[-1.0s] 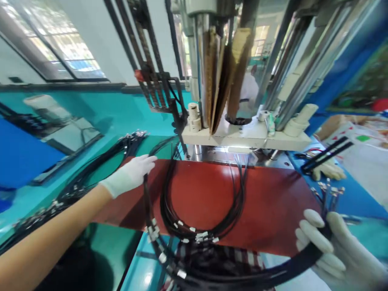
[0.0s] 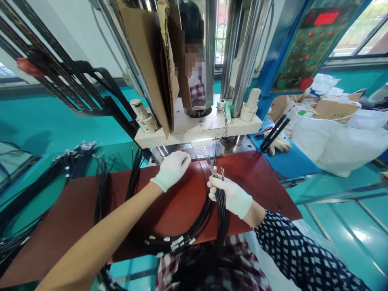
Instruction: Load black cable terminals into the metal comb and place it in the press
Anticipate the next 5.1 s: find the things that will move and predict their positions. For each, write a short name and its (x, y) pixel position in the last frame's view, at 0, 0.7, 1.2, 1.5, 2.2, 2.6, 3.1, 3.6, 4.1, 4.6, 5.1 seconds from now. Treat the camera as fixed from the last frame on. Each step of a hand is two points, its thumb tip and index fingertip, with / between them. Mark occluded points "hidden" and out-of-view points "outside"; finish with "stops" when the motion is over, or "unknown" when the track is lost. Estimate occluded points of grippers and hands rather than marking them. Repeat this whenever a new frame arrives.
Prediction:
black cable bundle with metal terminals: (176, 283) (170, 282) (170, 273) (168, 274) (169, 272) (165, 269) (163, 270) (165, 270) (163, 266) (164, 269) (167, 266)
metal comb bar: (197, 159) (177, 175) (196, 182) (194, 182) (194, 183) (194, 183) (197, 178) (193, 182) (194, 184) (197, 182) (194, 182)
left hand: (193, 157)/(194, 158) (172, 183)/(169, 187) (198, 172)/(200, 189) (194, 173)/(199, 187) (195, 175)/(197, 189) (195, 176)/(197, 190) (198, 178)/(195, 190) (194, 175)/(196, 188) (195, 177)/(195, 192) (199, 181)/(195, 193) (194, 178)/(194, 190)
right hand: (209, 179)/(211, 181) (211, 177)/(207, 185) (192, 204)/(197, 212) (193, 206)/(198, 212) (203, 198)/(203, 200) (198, 197)/(200, 206) (195, 202)/(198, 206) (202, 197)/(203, 198) (196, 197)/(196, 202) (198, 200)/(200, 203) (200, 202)/(204, 201)

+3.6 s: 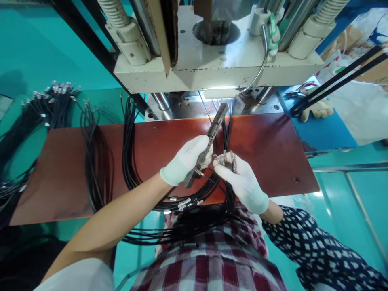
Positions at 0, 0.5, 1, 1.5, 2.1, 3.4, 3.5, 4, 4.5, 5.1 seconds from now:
black cable bundle with metal terminals: (176, 234) (174, 233) (175, 233) (178, 233) (183, 242) (181, 235) (182, 235) (181, 234) (180, 232) (193, 241)
metal comb bar: (207, 145) (208, 148) (212, 146) (207, 146) (211, 156) (205, 147) (204, 147) (206, 148) (209, 148) (191, 141)
left hand: (209, 137)/(209, 154) (211, 141)/(209, 158) (215, 146)/(208, 159) (208, 141)/(207, 156) (216, 151)/(210, 163) (210, 139)/(207, 153) (208, 140)/(206, 153) (207, 141)/(208, 156) (213, 149)/(204, 158) (189, 132)/(185, 157)
right hand: (217, 165)/(217, 165) (210, 164)/(209, 169) (211, 167)/(213, 169) (215, 170)/(218, 169) (275, 136)/(263, 155) (224, 146)/(224, 148) (231, 144)/(228, 147) (214, 150)/(218, 160) (216, 152)/(219, 159) (244, 155)/(234, 150)

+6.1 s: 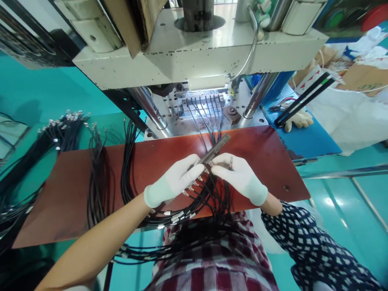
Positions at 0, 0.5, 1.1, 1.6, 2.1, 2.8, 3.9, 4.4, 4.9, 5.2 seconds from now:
black cable bundle with metal terminals: (173, 251) (175, 253) (172, 250) (173, 246) (172, 248) (181, 241) (176, 235) (174, 235) (174, 234) (172, 232)
metal comb bar: (196, 167) (191, 168) (192, 171) (193, 171) (192, 171) (187, 172) (195, 168) stops
left hand: (203, 166)/(195, 175) (195, 167)/(195, 174) (197, 169)/(197, 177) (198, 168)/(196, 177) (196, 168)/(193, 178) (188, 171)/(192, 178) (199, 168)/(192, 177) stops
right hand: (213, 169)/(216, 172) (224, 178)/(223, 175) (224, 156)/(216, 161) (211, 163)/(216, 178) (250, 157)/(227, 164) (247, 144)/(237, 154) (218, 166)/(217, 162) (217, 164)/(218, 168) (220, 160)/(222, 167) (214, 167)/(216, 164)

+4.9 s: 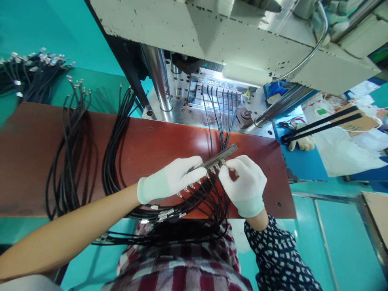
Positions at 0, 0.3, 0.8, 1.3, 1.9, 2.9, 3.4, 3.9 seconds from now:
black cable bundle with metal terminals: (164, 237) (163, 235) (166, 235) (161, 235) (160, 237) (159, 236) (162, 244) (184, 240)
metal comb bar: (200, 169) (199, 170) (197, 171) (197, 169) (195, 170) (196, 170) (192, 177) (245, 172)
left hand: (206, 171)/(194, 178) (206, 169)/(194, 177) (206, 167)/(193, 176) (204, 165)/(195, 177) (205, 164)/(194, 176) (203, 163)/(192, 174) (214, 166)/(201, 176) (225, 111)/(222, 118)
right hand: (227, 164)/(228, 172) (220, 170)/(222, 167) (211, 173)/(212, 179) (203, 178)/(203, 184) (199, 181)/(198, 187) (187, 193)/(188, 197) (234, 158)/(223, 153) (276, 181)/(268, 177)

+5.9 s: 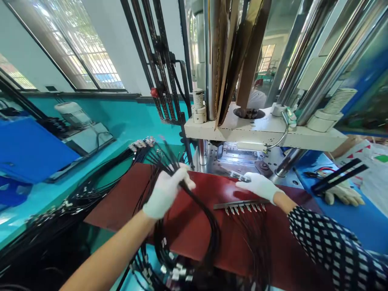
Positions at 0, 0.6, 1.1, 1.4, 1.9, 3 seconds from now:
black cable bundle with metal terminals: (218, 283) (218, 283) (218, 283) (218, 283) (218, 283) (208, 290)
black cable bundle with white labels: (185, 273) (170, 242) (97, 202) hidden hidden hidden
metal comb bar: (235, 175) (232, 180) (231, 180) (230, 180) (235, 182) (240, 183)
clear plastic runner scrap: (235, 174) (228, 180) (228, 180) (226, 180) (244, 160) hidden
left hand: (188, 168)/(189, 170) (157, 147)/(151, 150) (119, 133)/(107, 133) (193, 169)/(193, 168) (220, 179)/(223, 177) (248, 208)/(243, 204)
right hand: (238, 182)/(245, 184) (235, 182)/(234, 181) (235, 179)/(233, 180) (234, 179)/(233, 181) (249, 163)/(246, 170) outside

